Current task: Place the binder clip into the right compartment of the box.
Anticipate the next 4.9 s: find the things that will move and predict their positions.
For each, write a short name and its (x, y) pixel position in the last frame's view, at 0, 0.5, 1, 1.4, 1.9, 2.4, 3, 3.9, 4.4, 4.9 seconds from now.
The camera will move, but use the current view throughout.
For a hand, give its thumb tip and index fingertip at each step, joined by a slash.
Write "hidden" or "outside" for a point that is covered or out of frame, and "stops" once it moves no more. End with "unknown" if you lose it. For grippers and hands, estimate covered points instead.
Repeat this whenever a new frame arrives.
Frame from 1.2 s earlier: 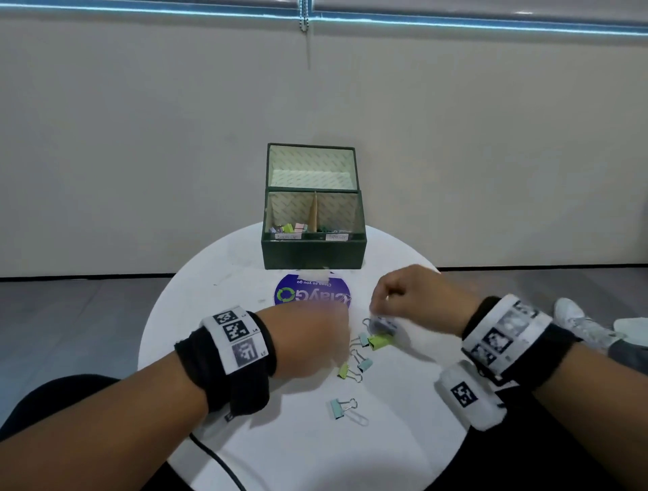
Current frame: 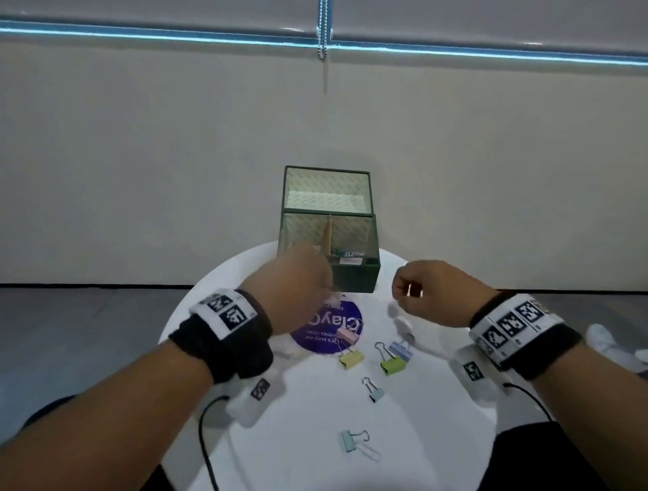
yellow binder clip: (351, 358) (351, 358) (351, 358) (351, 358) (340, 348) (335, 334) (320, 328) (316, 217) (317, 248) (317, 248)
small light blue binder clip: (376, 394) (376, 394) (374, 398) (363, 400) (347, 403) (302, 476) hidden hidden hidden hidden
left hand: (335, 290)/(332, 286) (317, 248)/(326, 242) (336, 344)/(346, 336) (340, 332)/(354, 327) (345, 366)/(344, 339) (342, 354)/(336, 324) (328, 342)/(321, 319) (318, 222)/(315, 208) (375, 436)/(389, 419) (372, 364)/(366, 364)
right hand: (403, 298)/(399, 300) (416, 336)/(404, 330) (379, 406)/(355, 382) (382, 359)/(372, 362) (338, 422)/(367, 414) (350, 439)/(331, 440) (332, 429)/(331, 419) (407, 321)/(397, 318) (417, 367)/(379, 340) (409, 346)/(413, 335)

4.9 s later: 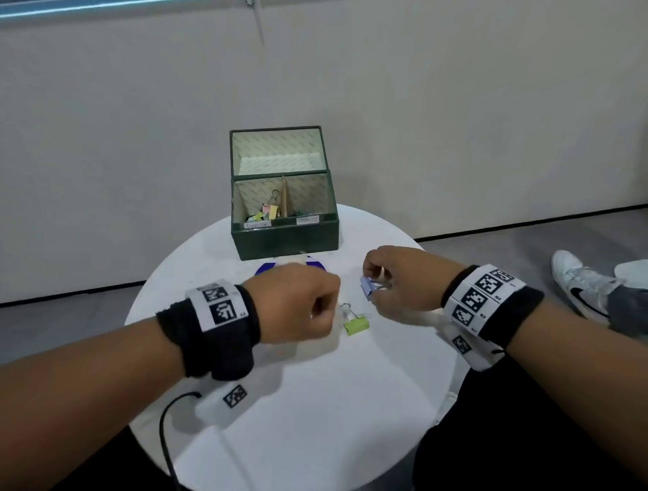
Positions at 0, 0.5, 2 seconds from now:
lavender binder clip: (369, 286) (376, 268) (315, 174)
left hand: (328, 314)/(321, 315) (329, 234)/(335, 223) (219, 224)/(222, 232)
right hand: (370, 293)/(374, 281) (377, 273)/(369, 265) (307, 188)/(318, 188)

